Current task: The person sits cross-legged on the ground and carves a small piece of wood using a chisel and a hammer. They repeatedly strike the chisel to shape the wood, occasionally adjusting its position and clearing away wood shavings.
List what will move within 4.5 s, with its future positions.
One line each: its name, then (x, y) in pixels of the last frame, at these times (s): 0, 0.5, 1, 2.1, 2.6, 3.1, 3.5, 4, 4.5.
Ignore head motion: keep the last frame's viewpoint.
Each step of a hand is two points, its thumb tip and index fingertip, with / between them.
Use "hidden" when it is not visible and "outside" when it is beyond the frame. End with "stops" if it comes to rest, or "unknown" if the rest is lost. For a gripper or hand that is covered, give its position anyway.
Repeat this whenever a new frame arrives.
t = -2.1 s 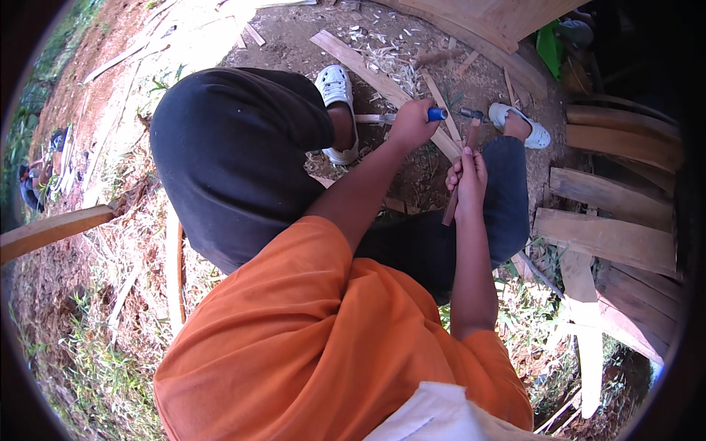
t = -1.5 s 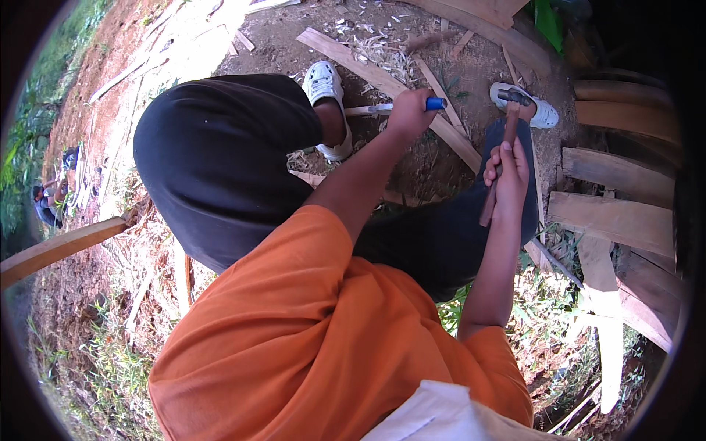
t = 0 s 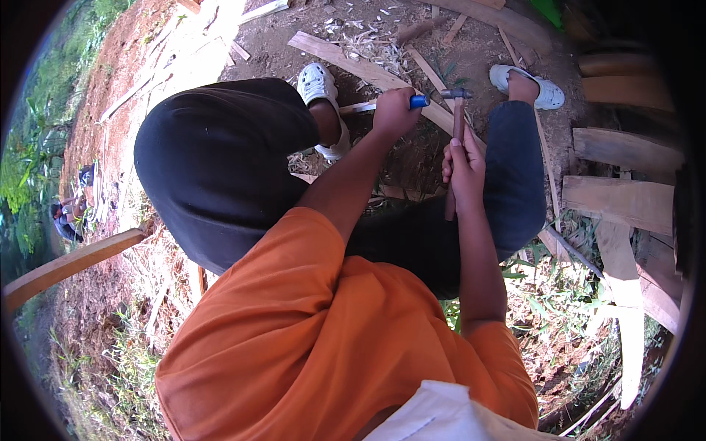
wooden-handled hammer: (457, 138) (482, 133) (472, 132) (463, 140) (449, 140) (464, 141) (449, 136) (439, 135) (449, 130)
left hand: (419, 104)/(412, 103) (423, 88)/(415, 85) (430, 94)/(422, 90) (426, 93)/(416, 91) (429, 96)/(420, 91) (417, 103)/(411, 98) (415, 90)/(406, 87) (412, 98)/(403, 96) (411, 95)/(403, 92)
right hand: (453, 142)/(462, 121) (476, 131)/(488, 113) (465, 128)/(478, 111) (460, 137)/(467, 119) (445, 138)/(454, 117) (462, 136)/(473, 116) (444, 134)/(454, 112) (440, 131)/(450, 110) (447, 128)/(456, 106)

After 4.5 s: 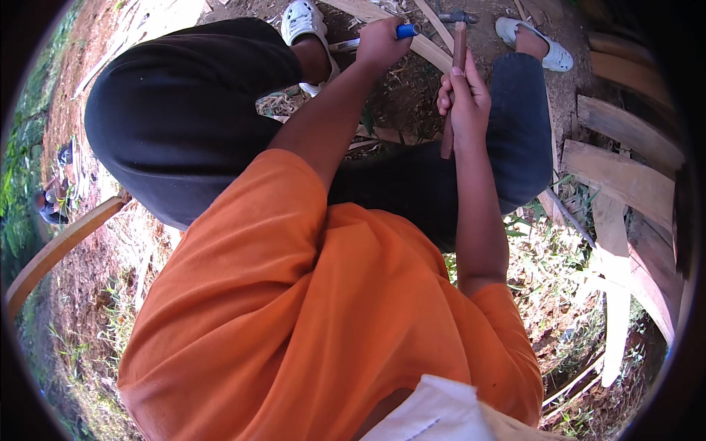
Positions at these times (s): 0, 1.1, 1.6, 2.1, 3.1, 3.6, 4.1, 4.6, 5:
wooden-handled hammer: (456, 73) (444, 82) (445, 85) (460, 82) (464, 88) (463, 85) (457, 84) (458, 86) (463, 90)
blue-handled chisel: (381, 36) (383, 36) (375, 47) (415, 79) (429, 67) (429, 69) (425, 67) (425, 70) (429, 75)
left hand: (411, 34)/(401, 31) (408, 37)/(399, 33) (401, 54)/(394, 48) (402, 90)/(419, 54) unknown
right hand: (454, 69)/(463, 48) (446, 76)/(458, 56) (437, 74)/(436, 68) (438, 73)/(445, 75) (461, 67)/(458, 75) (457, 66)/(455, 74) (451, 66)/(451, 72) (453, 68)/(451, 76) (456, 72)/(455, 79)

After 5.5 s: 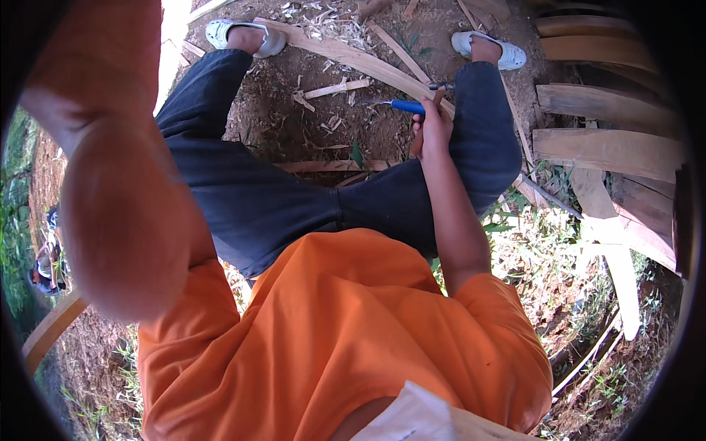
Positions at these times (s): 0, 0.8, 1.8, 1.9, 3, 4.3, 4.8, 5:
wooden-handled hammer: (430, 112) (427, 109) (438, 103) (438, 103) (420, 94) (418, 123) (412, 120) (411, 123)
blue-handled chisel: (400, 105) (395, 93) (412, 84) (412, 83) (406, 86) (382, 113) stops
small carved wood piece with a block end: (338, 88) (341, 83) (329, 98) (329, 98) (325, 112) (327, 105) stops
long narrow wooden plank: (357, 60) (357, 60) (364, 81) (362, 82) (335, 130) (350, 124) stops
right hand: (419, 96)/(418, 101) (422, 89)/(421, 96) (437, 81)/(436, 87) (437, 81)/(437, 87) (407, 83)/(414, 93) (405, 104)/(408, 94) (395, 101)/(400, 99) (398, 103)/(403, 92)

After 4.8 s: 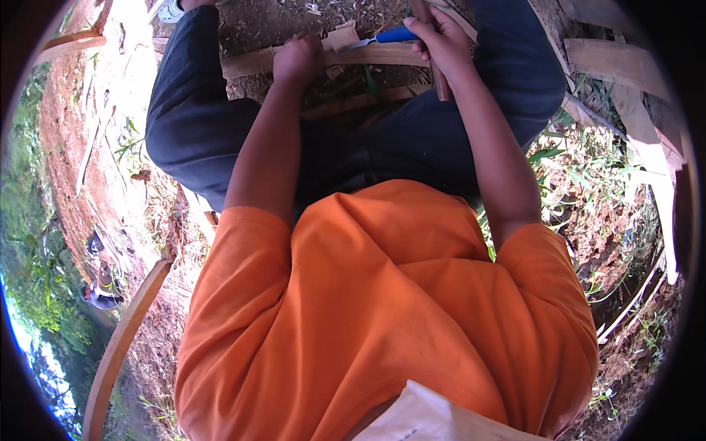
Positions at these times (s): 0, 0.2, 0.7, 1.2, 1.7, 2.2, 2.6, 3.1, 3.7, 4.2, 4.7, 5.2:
wooden-handled hammer: (431, 39) (432, 41) (432, 40) (387, 31) (385, 30) (389, 27) (399, 18) (403, 9) (431, 20) (444, 27) (445, 33) (439, 36)
blue-handled chisel: (387, 36) (388, 37) (385, 38) (326, 28) (325, 30) (317, 34) (323, 24) (330, 12) (324, 23) (315, 38) stops
small carved wood piece with a block end: (331, 42) (332, 40) (342, 56) stops
left hand: (321, 52)/(317, 46) (313, 51)/(309, 31) (328, 59)/(327, 36) (343, 31)/(345, 18) (337, 31)/(341, 18) (335, 32)/(341, 21) (326, 32)/(321, 27) (338, 24)/(326, 20) (334, 21)/(324, 14) (318, 22)/(309, 20) (320, 20)/(306, 18) (327, 23)/(313, 22)
right hand: (406, 20)/(411, 17) (410, 22)/(413, 10) (405, 22)/(409, 11) (317, 11)/outside (313, 13)/outside (312, 15)/outside outside (402, 5)/outside outside outside outside (396, 6)/outside

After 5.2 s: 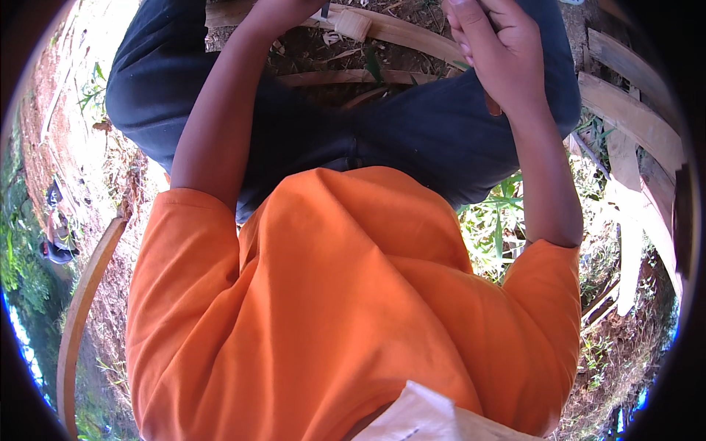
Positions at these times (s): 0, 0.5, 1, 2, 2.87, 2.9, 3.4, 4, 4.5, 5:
wooden-handled hammer: (477, 44) (476, 39) (470, 39) (472, 42) (480, 51) (479, 52) (477, 52) (469, 49) (462, 44) (388, 54)
right hand: outside outside outside outside outside outside outside outside outside (384, 55)/(379, 52)

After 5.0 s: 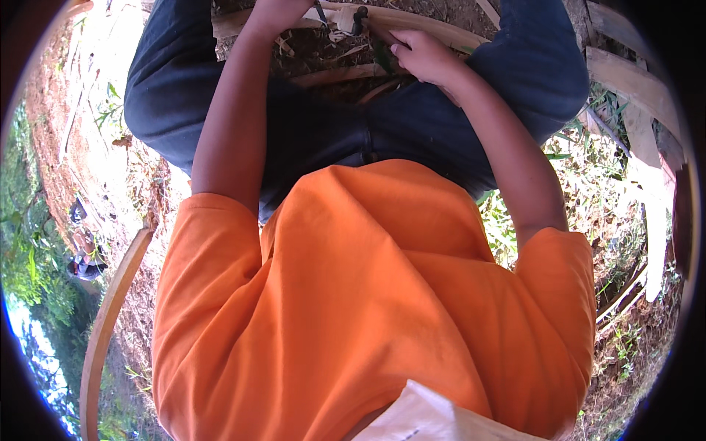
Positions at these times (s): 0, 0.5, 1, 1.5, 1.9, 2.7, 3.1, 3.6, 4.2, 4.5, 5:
wooden-handled hammer: (395, 44) (398, 42) (369, 8) (367, 12) (365, 12) (364, 12) (361, 11) (381, 9) (440, 28) (488, 52) (491, 39)
blue-handled chisel: (318, 8) (306, 1) (301, 2) (312, 7) (315, 5) (316, 5) (315, 5) (319, 7) (315, 13) (314, 11) (316, 5)
right hand: (390, 46)/(386, 44) (389, 45)/(384, 39) (357, 21)/outside (358, 25)/(364, 3) (358, 25)/(361, 2) (359, 25)/(362, 3) (360, 25)/(360, 5) outside outside outside outside

